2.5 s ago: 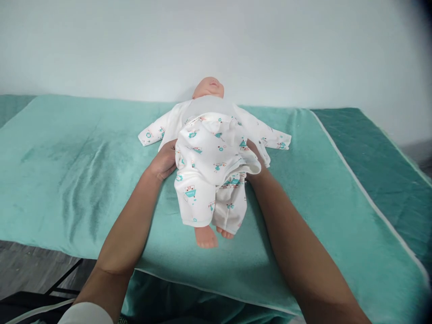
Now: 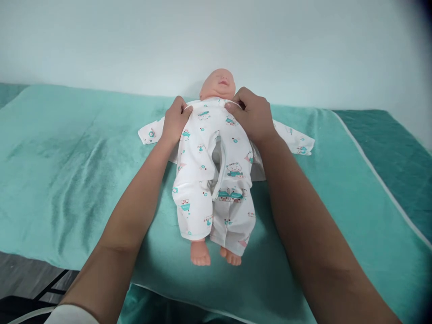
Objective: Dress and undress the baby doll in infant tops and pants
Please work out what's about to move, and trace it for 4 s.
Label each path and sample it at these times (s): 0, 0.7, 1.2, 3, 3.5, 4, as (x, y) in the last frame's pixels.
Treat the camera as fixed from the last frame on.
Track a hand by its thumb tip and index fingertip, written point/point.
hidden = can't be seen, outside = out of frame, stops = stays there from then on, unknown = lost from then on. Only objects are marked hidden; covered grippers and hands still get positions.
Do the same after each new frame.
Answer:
left hand: (199, 104)/(187, 111) (194, 114)/(198, 111) (194, 138)/(190, 135) unknown
right hand: (225, 105)/(234, 110) (235, 110)/(231, 111) (242, 134)/(244, 147) (236, 140)/(233, 136) (233, 151)/(233, 141) (236, 133)/(229, 133)

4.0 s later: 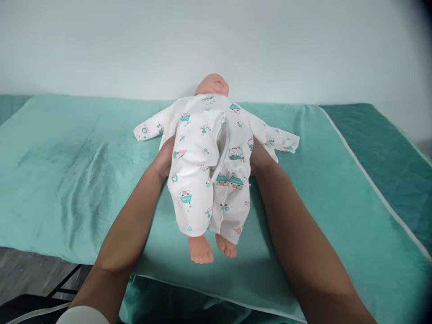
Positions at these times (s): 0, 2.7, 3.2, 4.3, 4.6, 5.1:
white printed infant pants: (211, 162) (212, 162) (209, 163) (207, 169) (207, 170) (207, 175)
left hand: (186, 132)/(197, 137) (186, 128)/(189, 132) (185, 136)/(183, 140) (193, 110)/(187, 113) (187, 110)/(186, 110) (175, 184)/(177, 173)
right hand: (227, 132)/(221, 133) (226, 129)/(225, 133) (231, 129)/(231, 139) (217, 111)/(223, 113) (219, 106)/(223, 106) (199, 205)/(192, 188)

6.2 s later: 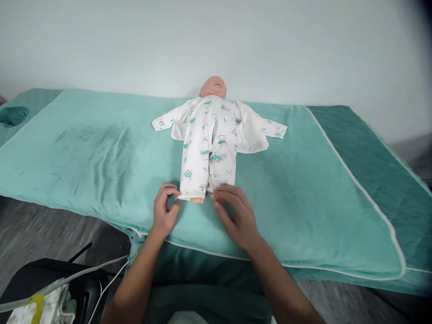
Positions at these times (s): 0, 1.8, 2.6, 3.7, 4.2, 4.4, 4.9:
left hand: (179, 197)/(180, 195) (202, 140)/(203, 132) (190, 145)/(189, 151) (173, 138)/(168, 132) (172, 135)/(169, 138) (170, 129)/(167, 133) (192, 119)/(189, 124)

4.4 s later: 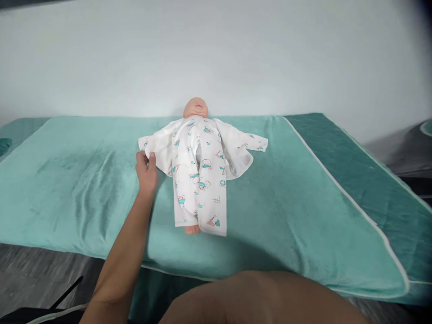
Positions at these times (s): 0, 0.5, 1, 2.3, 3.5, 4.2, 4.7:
white printed infant top: (200, 143) (202, 143) (203, 144) (199, 145) (198, 152) stops
left hand: (154, 153)/(152, 156) (172, 145)/(171, 149) (193, 162)/(190, 165) (174, 147)/(171, 159) (194, 113)/(193, 117) (195, 116)/(195, 115) (198, 112)/(194, 113)

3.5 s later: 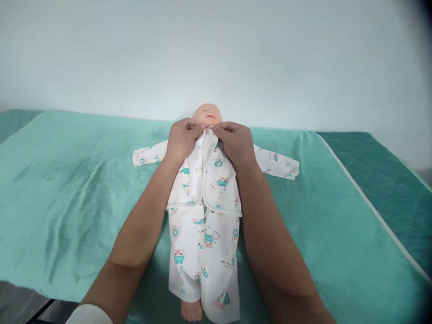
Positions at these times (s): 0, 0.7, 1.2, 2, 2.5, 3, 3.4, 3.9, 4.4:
left hand: (204, 126)/(203, 130) (205, 128)/(205, 128) (209, 125)/(204, 125) (204, 136)/(204, 133) (200, 148)/(202, 152) (201, 154)/(200, 156) (205, 150)/(204, 153) (209, 152)/(205, 152) (206, 156)/(201, 151)
right hand: (212, 128)/(212, 132) (207, 133)/(208, 132) (205, 136)/(207, 134) (205, 148)/(208, 135) (203, 161)/(209, 161) (211, 157)/(210, 155) (210, 156)/(210, 150) (205, 163)/(208, 154) (201, 166)/(205, 150)

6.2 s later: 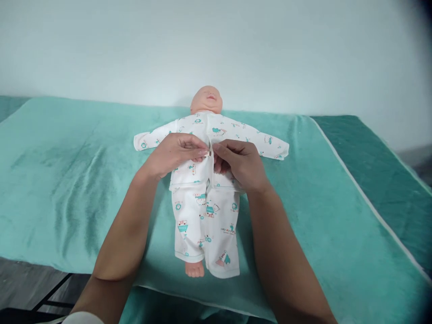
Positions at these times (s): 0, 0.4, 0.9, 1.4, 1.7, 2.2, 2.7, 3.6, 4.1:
white printed infant pants: (206, 228) (206, 228) (206, 228) (206, 228) (206, 228) (206, 228) (206, 228) (205, 231) (204, 219)
white printed infant top: (207, 150) (206, 151) (206, 151) (207, 151) (207, 150) (206, 149) (207, 149) (207, 165) (207, 165)
left hand: (209, 153)/(208, 153) (211, 152)/(202, 153) (215, 156)/(203, 150) (213, 153)/(200, 148) (188, 134)/(187, 133) (149, 148)/(146, 132) (132, 143)/(136, 138) (179, 242)/(180, 236) (189, 263)/(189, 252)
right hand: (210, 144)/(214, 161) (205, 159)/(210, 153) (203, 161)/(211, 153) (203, 162)/(212, 151) (226, 134)/(224, 133) (256, 144)/(268, 135) (284, 150)/(288, 146) (223, 245)/(223, 241) (195, 256)/(192, 257)

